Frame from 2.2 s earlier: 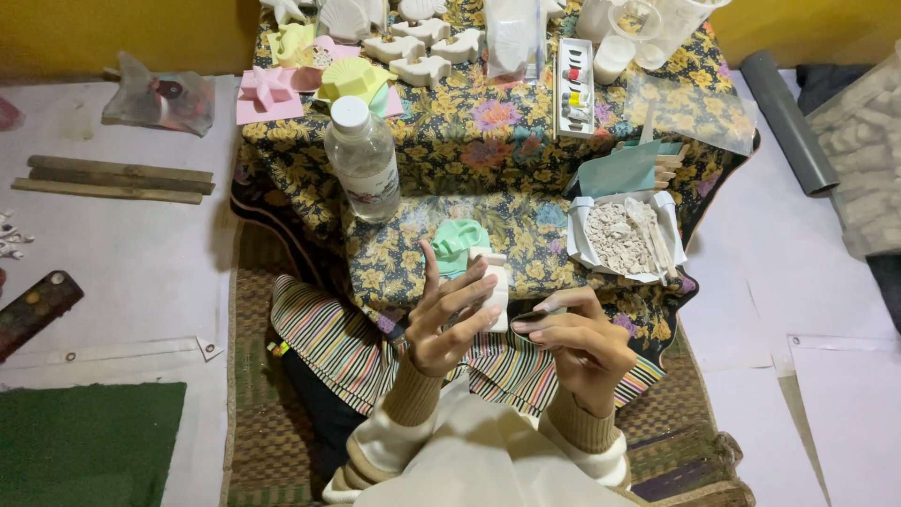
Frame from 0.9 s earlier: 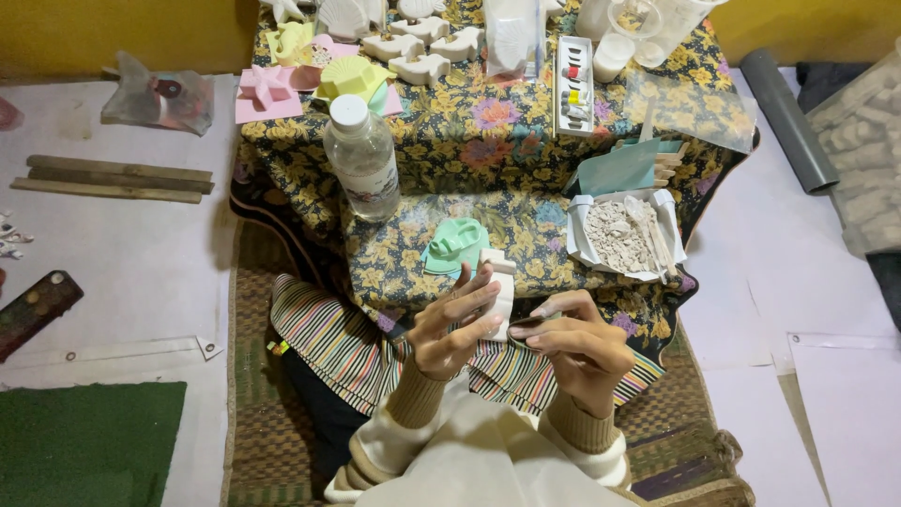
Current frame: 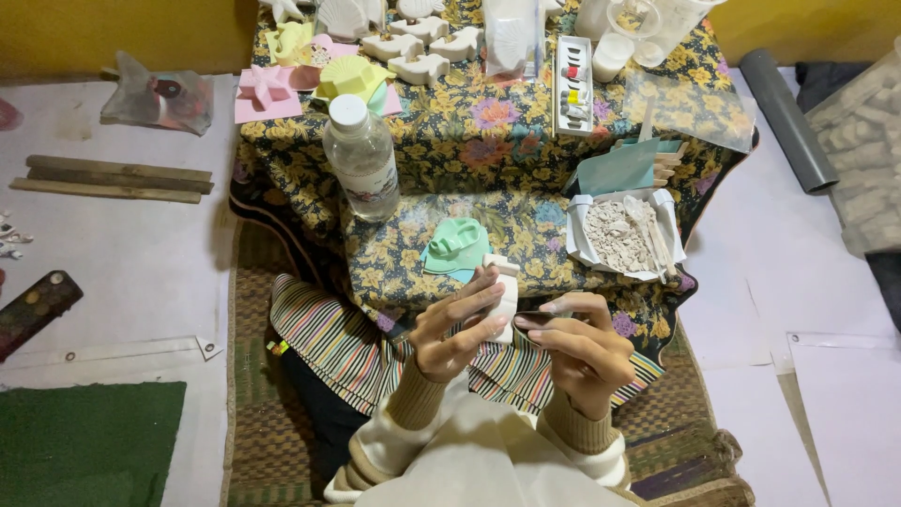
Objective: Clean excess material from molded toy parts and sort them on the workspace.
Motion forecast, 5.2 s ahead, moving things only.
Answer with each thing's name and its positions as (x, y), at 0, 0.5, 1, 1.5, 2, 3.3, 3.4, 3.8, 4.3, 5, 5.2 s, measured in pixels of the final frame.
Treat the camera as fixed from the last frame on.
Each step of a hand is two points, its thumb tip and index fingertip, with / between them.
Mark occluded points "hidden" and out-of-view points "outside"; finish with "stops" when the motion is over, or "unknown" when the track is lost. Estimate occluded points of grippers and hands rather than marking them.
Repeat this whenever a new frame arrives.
dark green sandpaper piece: (535, 317) (537, 318) (538, 316) (537, 317) (541, 299) (549, 294) (549, 296) (542, 311) (543, 318) (541, 314) (548, 302)
left hand: (495, 319)/(508, 324) (496, 320)/(511, 325) (495, 319)/(508, 327) (496, 323)/(506, 329) (498, 325)/(509, 333) (504, 331)/(517, 343) (507, 330)/(517, 343) (501, 321)/(510, 335) (494, 317)/(509, 329) (497, 321)/(510, 333) (501, 330)/(514, 342)
right hand: (533, 338)/(528, 341) (534, 335)/(531, 338) (531, 335)/(529, 341) (533, 337)/(532, 343) (541, 322)/(533, 323) (555, 313)/(545, 319) (553, 317)/(544, 324) (539, 338)/(536, 339) (539, 342)/(534, 343) (543, 337)/(536, 341) (550, 322)/(539, 328)

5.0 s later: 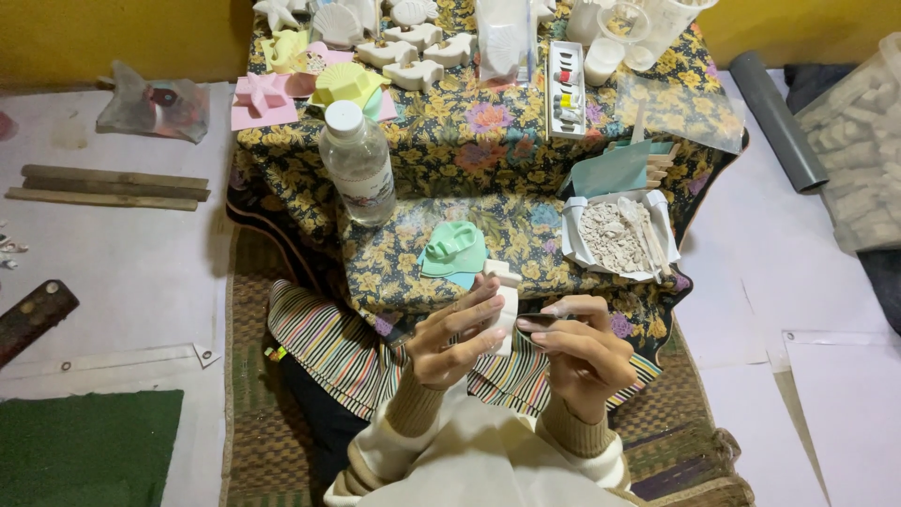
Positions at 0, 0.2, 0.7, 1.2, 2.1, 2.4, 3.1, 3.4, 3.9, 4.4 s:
white molded plaster toy: (504, 307) (509, 313) (494, 303) (473, 289) (491, 274) (474, 277) (478, 283) stops
dark green sandpaper piece: (538, 320) (544, 307) (537, 302) (506, 255) (488, 246) stops
left hand: (495, 327)/(508, 338) (498, 336)/(512, 347) (491, 321)/(502, 331) (474, 311)/(487, 313) (472, 323)/(450, 294) (479, 284)/(461, 253) (486, 289)/(464, 261) (491, 292)/(471, 263) (493, 301)/(470, 264) (483, 291)/(467, 262)
right hand: (540, 342)/(533, 346) (547, 327)/(536, 333) (553, 271)/(563, 274) (502, 237)/(505, 232) (505, 287)/(503, 265) (496, 287)/(487, 270) (513, 277)/(489, 283) (493, 285)/(488, 280) (503, 283)/(495, 286) (515, 280)/(495, 283)

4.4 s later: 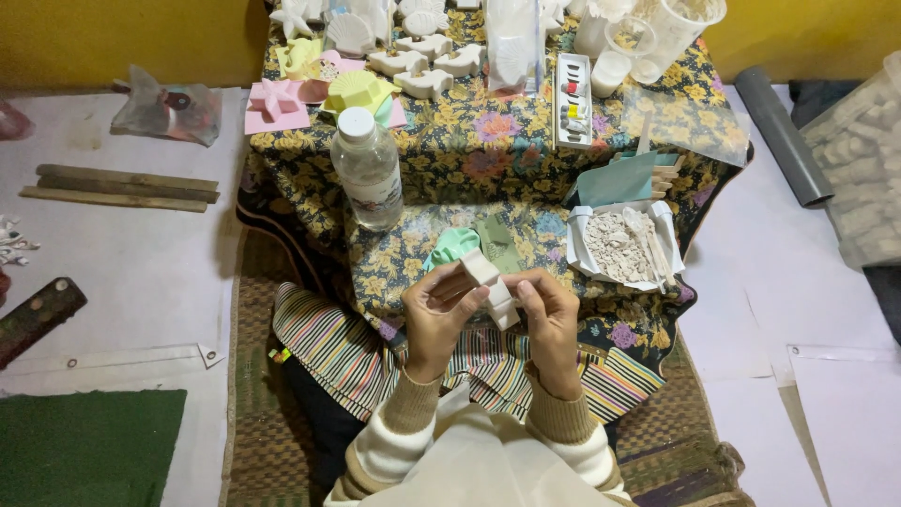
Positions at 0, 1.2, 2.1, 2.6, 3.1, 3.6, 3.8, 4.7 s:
white molded plaster toy: (491, 287) (464, 268) (467, 272) (476, 277) (491, 279) (494, 279) (500, 286) (451, 269)
left hand: (492, 290)/(476, 261) (452, 268)/(442, 249) (452, 268)/(447, 251) (451, 265)/(466, 260) (470, 270)/(494, 281) (470, 266)/(489, 276) (481, 276)/(502, 285) (431, 260)/(443, 247)
right hand: (524, 280)/(504, 283) (528, 271)/(531, 242) (504, 290)/(506, 285) (510, 291)/(506, 282) (537, 279)/(519, 282) (501, 306)/(509, 278) (504, 300)/(503, 294) (469, 260)/(495, 241)

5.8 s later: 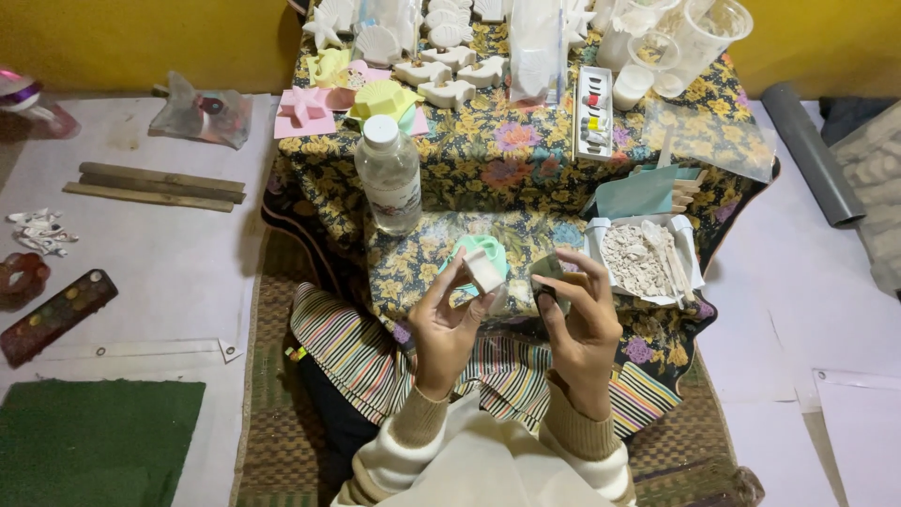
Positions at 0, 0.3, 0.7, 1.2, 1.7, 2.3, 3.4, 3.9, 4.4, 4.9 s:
white molded plaster toy: (486, 277) (495, 283) (504, 289) (508, 287) (509, 290) (512, 296) (511, 298) (512, 298) (516, 301) (519, 301)
dark green sandpaper piece: (548, 280) (544, 295) (543, 299) (556, 300) (555, 303) (549, 312) (552, 311) (565, 297) stops
left hand: (492, 296)/(463, 251) (497, 301)/(469, 256) (504, 307)/(479, 258) (511, 306)/(489, 254) (503, 306)/(494, 258) (497, 306)/(505, 263) (501, 313)/(503, 263) (504, 309)/(504, 263) (508, 310)/(513, 264) (513, 313)/(511, 265)
right hand: (542, 294)/(535, 277) (538, 304)/(531, 294) (544, 302)/(530, 296) (566, 306)/(539, 301) (574, 308)/(533, 300) (571, 322)/(533, 311) (560, 316)/(532, 315) (573, 316)/(549, 298) (569, 314)/(539, 299) (565, 304)/(541, 293)

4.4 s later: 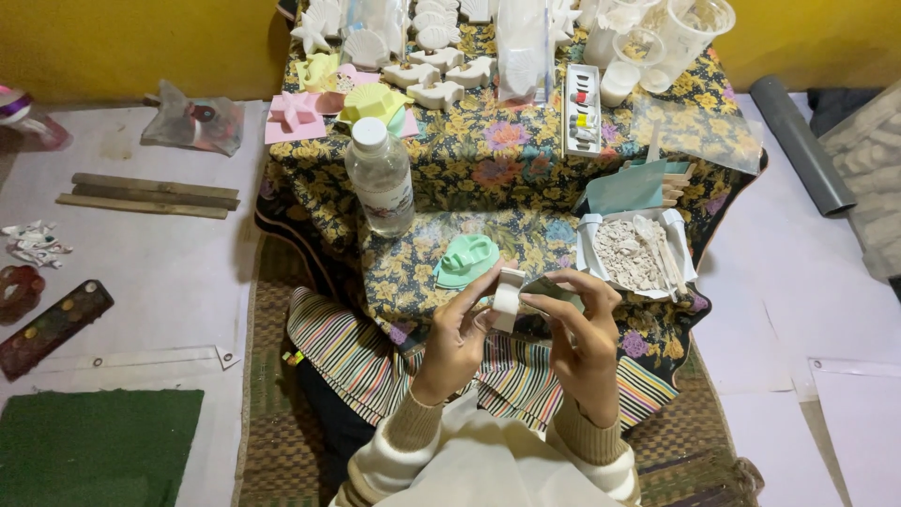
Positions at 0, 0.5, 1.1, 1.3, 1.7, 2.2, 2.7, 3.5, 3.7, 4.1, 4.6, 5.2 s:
dark green sandpaper piece: (548, 296) (553, 296) (553, 294) (557, 288) (560, 291) (565, 291) (568, 278) (568, 293) (562, 305) (568, 298) (565, 289) (555, 293)
left hand: (499, 309)/(502, 263) (504, 311)/(501, 263) (502, 311)/(502, 265) (500, 312)/(502, 268) (509, 316)/(504, 271) (508, 314)/(505, 274) (506, 316)/(512, 271) (500, 319)/(521, 278) (500, 314)/(514, 273) (505, 316)/(513, 274) (505, 316)/(506, 271) (504, 315)/(504, 270)
right hand: (560, 310)/(529, 297) (556, 301)/(531, 291) (562, 299)/(528, 290) (563, 294)/(531, 286) (562, 291)/(532, 284) (573, 292)/(536, 285) (572, 293)/(552, 285) (575, 304)/(546, 296) (567, 303)/(538, 302) (565, 298)/(539, 293) (567, 300)/(542, 289) (555, 303)/(530, 295)

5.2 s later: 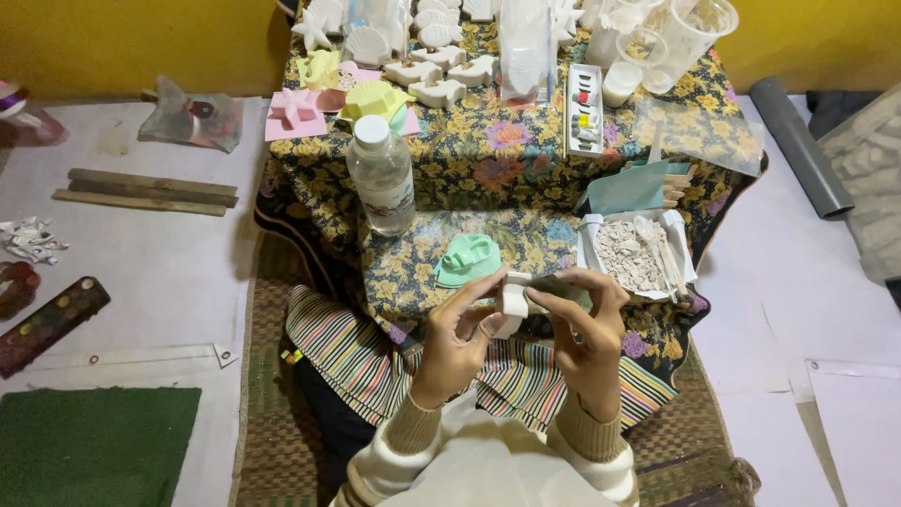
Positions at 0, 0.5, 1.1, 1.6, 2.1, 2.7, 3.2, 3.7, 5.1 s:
white molded plaster toy: (514, 300) (505, 290) (508, 288) (516, 292) (519, 298) (521, 301) (518, 301) (515, 302) (498, 318)
dark green sandpaper piece: (556, 292) (554, 277) (557, 281) (555, 282) (560, 284) (563, 281) (571, 282) (577, 284) (563, 281)
left hand: (505, 313)/(505, 268) (496, 303)/(496, 260) (492, 303)/(496, 263) (496, 304)/(508, 267) (505, 310)/(513, 272) (509, 312)/(517, 271) (505, 313)/(510, 268) (501, 311)/(512, 269) (496, 304)/(521, 288)
right hand: (555, 302)/(531, 294) (553, 286)/(577, 280) (539, 288)/(561, 292) (526, 291)/(552, 302) (530, 293)/(559, 299) (532, 294)/(561, 295) (547, 286)/(572, 291) (548, 285)/(580, 292) (554, 294)/(552, 276)

